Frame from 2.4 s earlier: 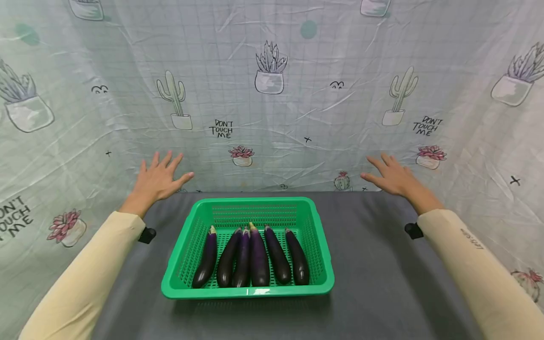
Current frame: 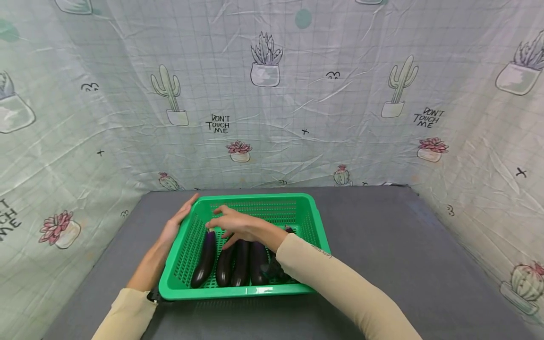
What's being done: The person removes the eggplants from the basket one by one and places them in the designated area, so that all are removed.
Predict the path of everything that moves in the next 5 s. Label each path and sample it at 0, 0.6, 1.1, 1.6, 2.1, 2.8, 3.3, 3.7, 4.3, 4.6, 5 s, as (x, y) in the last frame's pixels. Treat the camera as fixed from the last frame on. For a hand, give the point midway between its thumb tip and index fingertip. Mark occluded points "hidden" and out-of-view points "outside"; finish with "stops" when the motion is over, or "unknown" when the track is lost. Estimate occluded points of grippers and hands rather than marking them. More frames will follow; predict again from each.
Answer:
dark purple eggplant: (206, 259) (205, 259) (204, 259) (204, 259) (202, 247) (210, 227) (214, 218) (222, 210) (257, 194) (279, 189) (304, 187)
right hand: (206, 219) (197, 236) (196, 241) (195, 240) (194, 233) (200, 214) (204, 209) (212, 199) (248, 183) (272, 178) (298, 181)

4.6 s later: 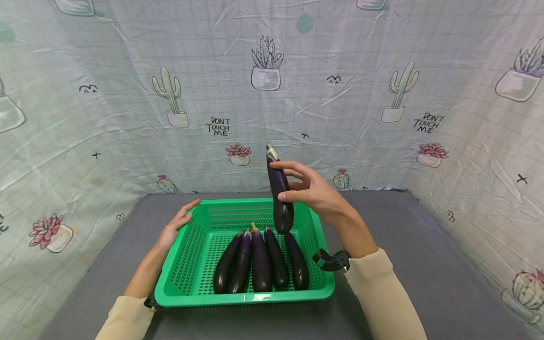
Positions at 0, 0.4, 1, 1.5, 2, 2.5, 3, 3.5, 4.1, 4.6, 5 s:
dark purple eggplant: (280, 193) (305, 190) (326, 196) (339, 198) (343, 202) (344, 203) (343, 207) (342, 209) (340, 215) (338, 217) (335, 217)
right hand: (273, 181) (299, 184) (322, 188) (333, 194) (338, 197) (338, 201) (338, 205) (336, 208) (334, 212) stops

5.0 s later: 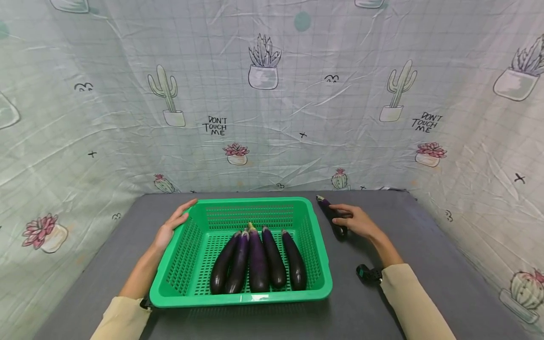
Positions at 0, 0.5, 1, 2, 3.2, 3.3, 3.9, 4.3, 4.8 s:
right hand: (330, 214) (330, 214) (331, 214) (332, 212) (332, 194) (330, 193) (315, 193) (293, 183) (258, 184)

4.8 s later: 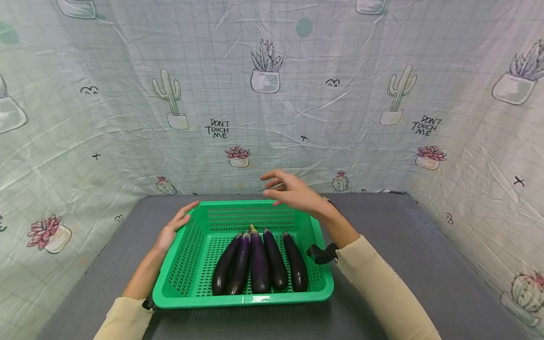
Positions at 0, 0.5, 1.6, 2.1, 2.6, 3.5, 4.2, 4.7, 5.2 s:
dark purple eggplant: (224, 265) (224, 265) (224, 265) (220, 266) (218, 264) (218, 247) (220, 230) (222, 215) (230, 204)
right hand: (260, 186) (233, 210) (215, 244) (211, 251) (209, 253) (213, 241) (217, 223) (220, 213) (230, 202)

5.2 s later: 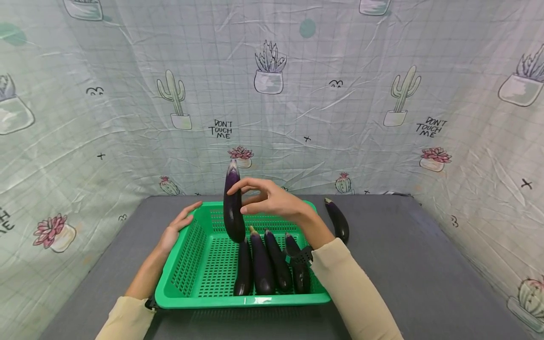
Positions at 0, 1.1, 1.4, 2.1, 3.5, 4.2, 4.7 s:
dark purple eggplant: (233, 204) (295, 184) (310, 186) (328, 192) (343, 193) (347, 191) (353, 191)
right hand: (233, 203) (295, 187) (310, 189) (328, 193) (340, 191) (346, 190) (349, 191)

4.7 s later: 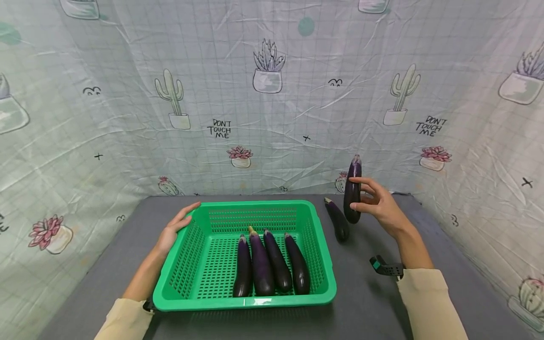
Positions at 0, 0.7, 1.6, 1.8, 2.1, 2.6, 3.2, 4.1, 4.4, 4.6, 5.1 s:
dark purple eggplant: (353, 191) (358, 196) (356, 214) (355, 216) (354, 218) stops
right hand: (348, 190) (353, 197) (356, 211) (354, 214) (353, 215) (352, 216) (351, 216) (355, 197) (355, 190) (352, 186) (344, 184)

